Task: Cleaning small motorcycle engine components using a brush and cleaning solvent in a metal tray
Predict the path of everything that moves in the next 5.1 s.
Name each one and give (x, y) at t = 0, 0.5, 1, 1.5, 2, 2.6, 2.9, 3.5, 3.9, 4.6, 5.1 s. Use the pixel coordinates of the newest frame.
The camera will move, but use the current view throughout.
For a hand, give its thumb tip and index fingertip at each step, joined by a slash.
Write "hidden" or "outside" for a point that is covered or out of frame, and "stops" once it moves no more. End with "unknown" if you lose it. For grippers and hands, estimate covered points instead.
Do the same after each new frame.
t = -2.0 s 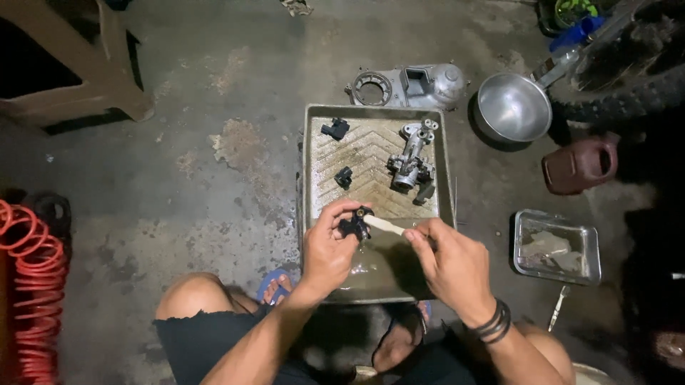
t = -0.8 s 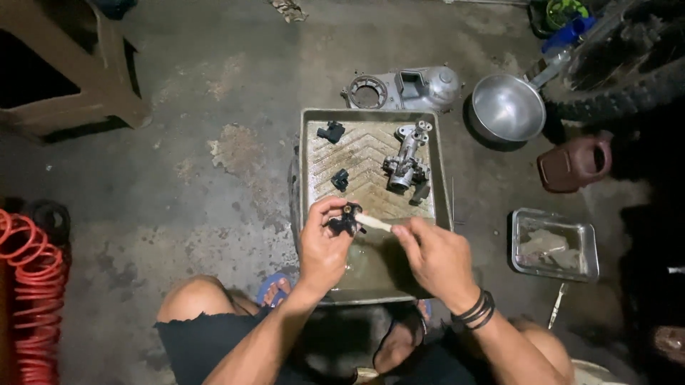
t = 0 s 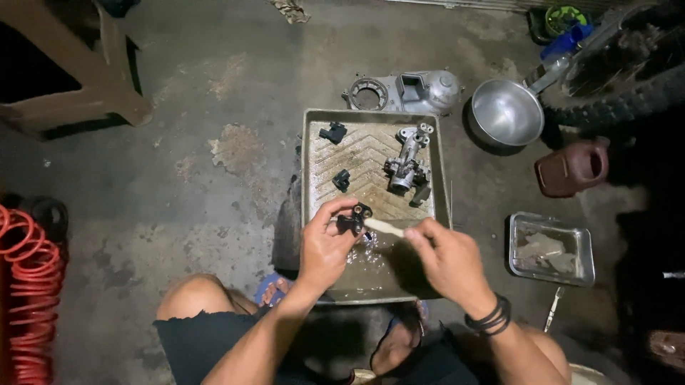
white toothbrush: (395, 231) (393, 226) (405, 226) (418, 230) (402, 234) (398, 239) (403, 252) (416, 237) (407, 233) (415, 234) (418, 238)
black fuel injector holder with brass holes: (355, 220) (357, 224) (353, 224) (364, 227) (371, 234) (368, 235) (356, 223) (349, 217) (349, 216) (347, 221) (354, 227)
left hand: (365, 226)/(354, 198) (361, 234)/(349, 204) (366, 229)/(346, 206) (361, 238)/(356, 211) (364, 245)/(368, 219) (360, 246)/(369, 220) (369, 236)/(361, 198) (358, 222)/(357, 199) (358, 221)/(355, 198) (362, 225)/(348, 197) (357, 234)/(361, 205)
right hand: (408, 236)/(416, 243) (407, 232)/(419, 242) (418, 231)/(427, 238) (433, 230)/(440, 240) (417, 236)/(424, 240) (414, 240)/(422, 246) (418, 253)/(425, 255) (428, 231)/(434, 247) (421, 230)/(430, 246) (430, 235)/(441, 241) (427, 237)/(433, 245)

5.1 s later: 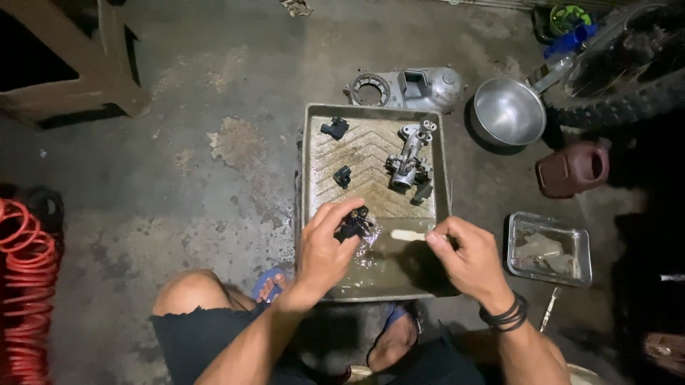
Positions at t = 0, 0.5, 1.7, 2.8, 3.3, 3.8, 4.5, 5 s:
white toothbrush: (418, 236) (415, 231) (410, 230) (408, 239) (409, 239) (410, 232) (405, 247) (402, 217)
black fuel injector holder with brass holes: (354, 225) (369, 229) (358, 227) (355, 226) (359, 225) stops
left hand: (357, 231)/(362, 202) (356, 235)/(372, 213) (360, 242)/(354, 218) (358, 233)/(354, 208) (363, 234)/(357, 209) (368, 240)/(360, 214) (361, 231)/(357, 208) (365, 239)/(362, 213)
right hand: (427, 236)/(433, 243) (428, 232)/(444, 238) (420, 229)/(434, 232) (425, 245)/(425, 241) (425, 243)/(417, 238) (426, 238)/(424, 233) (417, 249)/(420, 246) (413, 226)/(416, 225)

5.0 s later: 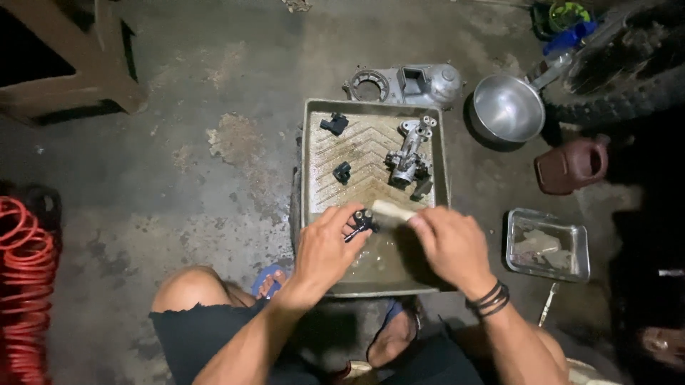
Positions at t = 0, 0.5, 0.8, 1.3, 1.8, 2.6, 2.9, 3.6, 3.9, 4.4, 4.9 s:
white toothbrush: (401, 214) (416, 205) (430, 200) (430, 199) (433, 196) (390, 244) (396, 243) (386, 253) (407, 230) (390, 236) (393, 232)
black fuel injector holder with brass holes: (361, 224) (356, 223) (360, 220) (362, 168) (360, 133) (349, 133) stops
small round black sensor: (341, 172) (341, 172) (341, 172) hidden hidden (374, 188) (381, 207) (388, 214) (370, 216) (341, 213) (355, 224)
left hand: (365, 236)/(362, 209) (361, 236)/(358, 209) (359, 229)/(353, 215) (364, 179)/(358, 162) (361, 146)/(353, 121) (375, 208)/(372, 178) (379, 214)/(384, 188) (380, 211)/(384, 212) (359, 200)/(360, 216) (333, 183)/(341, 201) (350, 198)/(357, 216)
right hand: (412, 223)/(416, 221) (426, 216)/(430, 213) (446, 211)/(444, 211) (443, 210)/(444, 210) (447, 206)/(444, 207) (403, 249)/(410, 251) (409, 246)/(415, 247) (401, 255)/(403, 257) (420, 235)/(419, 236) (400, 243)/(406, 256) (402, 241)/(408, 252)

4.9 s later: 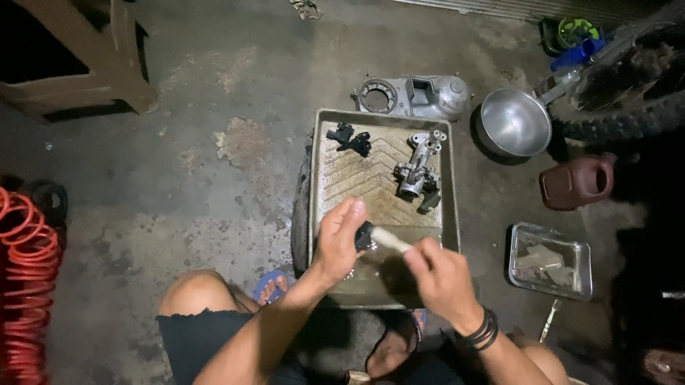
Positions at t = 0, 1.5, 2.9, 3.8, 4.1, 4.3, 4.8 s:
white toothbrush: (400, 245) (431, 222) (439, 214) (398, 259) (415, 244) (422, 233) (408, 235)
small round black sensor: (364, 236) (381, 242) (378, 169) stops
black sensor with connector plug: (339, 134) (339, 134) hidden (358, 214) (361, 217) (366, 223) (370, 229)
left hand: (360, 210)/(366, 228) (396, 248)/(393, 227) (335, 138)/(341, 130) (359, 209)/(352, 196) (373, 228)/(363, 195) (380, 239)/(373, 209) (375, 236)/(377, 216)
right hand: (410, 254)/(414, 266) (444, 233)/(451, 245) (445, 228)/(449, 231) (414, 266)/(419, 266) (434, 248)/(430, 245) (436, 239)/(435, 235) (421, 239)/(422, 240)

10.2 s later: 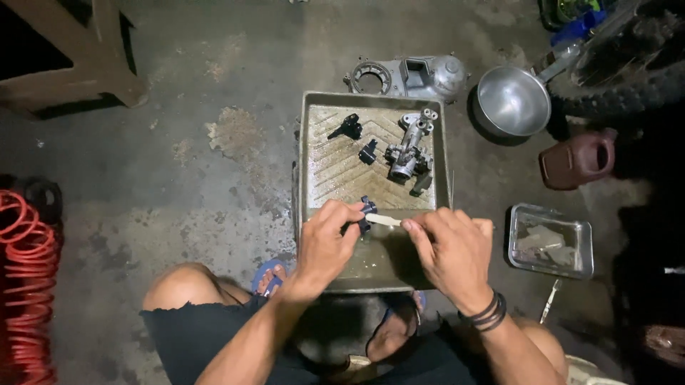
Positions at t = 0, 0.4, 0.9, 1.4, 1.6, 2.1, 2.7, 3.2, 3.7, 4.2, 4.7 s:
white toothbrush: (393, 221) (395, 222) (392, 233) (387, 243) (385, 246) (402, 234) (394, 253) (390, 245) (395, 255) (394, 239) (396, 250)
black sensor with connector plug: (363, 215) (362, 216) (367, 230) (366, 244) (364, 247) (362, 236) (371, 252) (369, 249) (366, 236) (368, 243) (371, 246)
left hand: (355, 224)/(362, 220) (358, 225)/(362, 221) (360, 239)/(365, 233) (358, 248)/(370, 249) (354, 248)/(365, 250) (355, 237)/(365, 235) (367, 256)/(371, 254) (365, 250)/(367, 244) (359, 239)/(368, 227) (367, 245)/(374, 235) (366, 247)/(377, 240)
right hand: (409, 226)/(418, 231) (411, 225)/(414, 227) (404, 228)/(415, 228) (396, 238)/(415, 234) (395, 241)/(415, 236) (416, 231)/(422, 228) (403, 245)/(415, 245) (401, 240)/(408, 237) (407, 248)/(413, 248) (408, 235)/(410, 233) (405, 243)/(419, 244)

